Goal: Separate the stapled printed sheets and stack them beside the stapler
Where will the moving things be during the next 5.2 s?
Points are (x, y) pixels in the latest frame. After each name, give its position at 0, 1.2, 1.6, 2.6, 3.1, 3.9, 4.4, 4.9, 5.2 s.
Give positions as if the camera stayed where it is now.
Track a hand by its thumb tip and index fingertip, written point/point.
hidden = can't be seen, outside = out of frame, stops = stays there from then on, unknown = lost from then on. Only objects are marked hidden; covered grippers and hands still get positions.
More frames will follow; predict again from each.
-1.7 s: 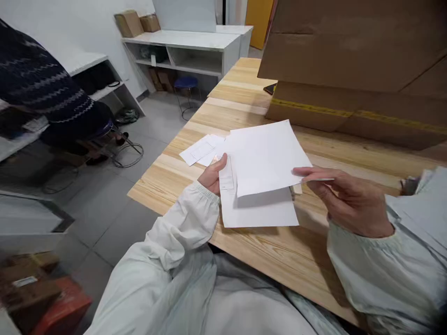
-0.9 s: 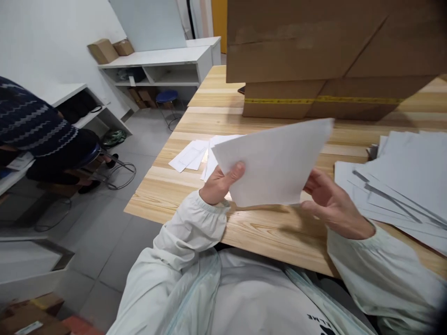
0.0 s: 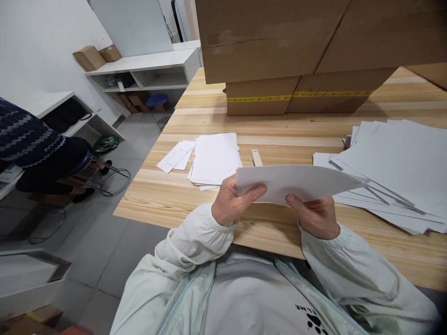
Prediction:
white paper sheet: (290, 183) (289, 209) (287, 210) (283, 199) (310, 183) (364, 152) stops
left hand: (270, 185)/(268, 182) (262, 199)/(268, 194) (264, 199)/(268, 193) (251, 198)/(259, 197) (224, 180)/(226, 171) (213, 164)/(214, 164) (228, 176)/(225, 172) (227, 173)/(226, 173) (226, 171)/(225, 174)
right hand: (285, 195)/(283, 187) (307, 190)/(308, 178) (260, 143)/(256, 147) (301, 204)/(295, 201) unknown

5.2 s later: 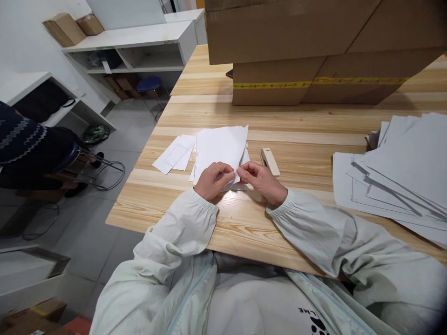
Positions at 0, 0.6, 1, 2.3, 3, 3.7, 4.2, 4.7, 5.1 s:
hole-punched sheet with printed frame: (225, 150) (225, 150) (232, 149) (426, 76) (380, 70) (369, 77) (258, 179) (244, 182) (289, 122)
sheet with printed table: hidden hidden hidden (257, 191) (256, 195) (255, 194) (267, 210) (255, 205) (245, 200)
left hand: (234, 174)/(233, 177) (235, 178)/(233, 174) (235, 181)/(239, 179) (240, 191)/(246, 178) (240, 187)/(248, 179) (236, 179)/(246, 179) (221, 160)/(236, 159) (215, 154)/(232, 153) (218, 158)/(238, 158)

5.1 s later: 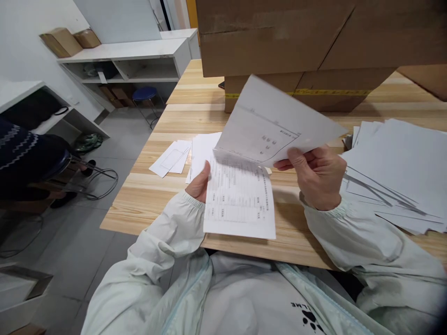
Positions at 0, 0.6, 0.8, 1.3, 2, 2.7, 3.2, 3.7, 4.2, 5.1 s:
hole-punched sheet with printed frame: (272, 126) (244, 152) (236, 160) (229, 174) (291, 210) (306, 216) (316, 222) (318, 213) (315, 219) (294, 206)
sheet with printed table: (239, 198) (240, 186) (243, 208) hidden hidden hidden hidden hidden hidden hidden
left hand: (213, 159)/(231, 160) (221, 167)/(230, 163) (209, 159)/(225, 158) (207, 157)/(215, 151) (274, 206)/(277, 191) (270, 213)/(263, 187) (290, 218)/(292, 213) (281, 207)/(285, 200) (277, 206)/(283, 200) (259, 216)/(268, 218)

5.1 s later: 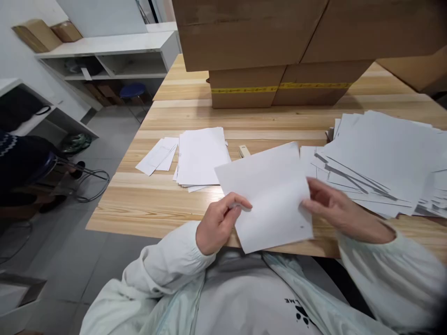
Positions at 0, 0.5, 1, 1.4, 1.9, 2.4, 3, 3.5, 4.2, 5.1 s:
hole-punched sheet with printed frame: (270, 197) (306, 176) (346, 152) stops
left hand: (241, 209)/(250, 211) (221, 187)/(218, 176) (223, 185)/(219, 175) (220, 183)/(219, 173) (205, 166)/(206, 169) (218, 178)/(217, 178) (220, 185)/(217, 176) (222, 187)/(219, 177) (222, 187)/(219, 177) (220, 179)/(221, 178)

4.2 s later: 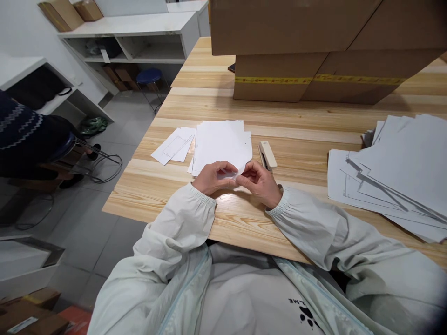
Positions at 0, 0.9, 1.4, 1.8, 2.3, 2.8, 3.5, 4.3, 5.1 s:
hole-punched sheet with printed text: (225, 151) (225, 151) (225, 150) (225, 151) (230, 149) (222, 154) (230, 140) (355, 41) (314, 66)
white hole-punched sheet: hidden hidden hidden hidden hidden (234, 191) (231, 186) (248, 170) (240, 175)
left hand: (239, 184)/(236, 173) (238, 176)/(238, 174) (236, 174)/(237, 174) (235, 178)/(235, 175) (225, 164)/(223, 156) (184, 137)/(212, 137) (214, 164)/(216, 149) (227, 164)/(231, 167) (219, 151)/(225, 153)
right hand: (235, 180)/(241, 175) (238, 174)/(241, 174) (243, 170)/(242, 174) (247, 166)/(246, 171) (246, 164)/(244, 161) (248, 172)/(248, 174) (255, 165)/(259, 175) (383, 71)/(369, 107) (352, 84)/(347, 105)

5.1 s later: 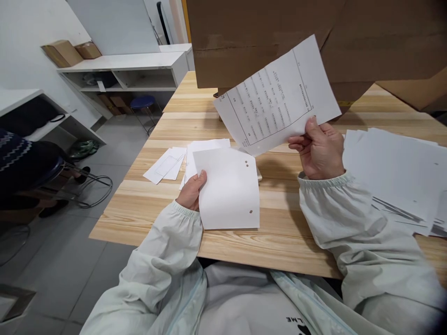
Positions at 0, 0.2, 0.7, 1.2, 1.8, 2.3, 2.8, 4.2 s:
hole-punched sheet with printed text: (278, 98) (276, 102) (336, 68) (217, 167) (225, 157) (270, 196) (275, 202) (295, 214)
white hole-punched sheet: (229, 189) (229, 191) (227, 187) (229, 205) hidden hidden hidden hidden
left hand: (208, 168)/(215, 170) (208, 169)/(214, 169) (202, 167)/(210, 166) (186, 163)/(196, 158) (196, 167)/(205, 157) (255, 201)/(241, 194) (260, 191)/(240, 158) (267, 209)/(273, 203)
right hand: (307, 111)/(308, 126) (302, 116)/(303, 130) (328, 116)/(322, 119) (256, 180)/(242, 180) (260, 186)/(254, 158) (261, 207)/(262, 194) (287, 192)/(285, 183) (298, 198)/(297, 185)

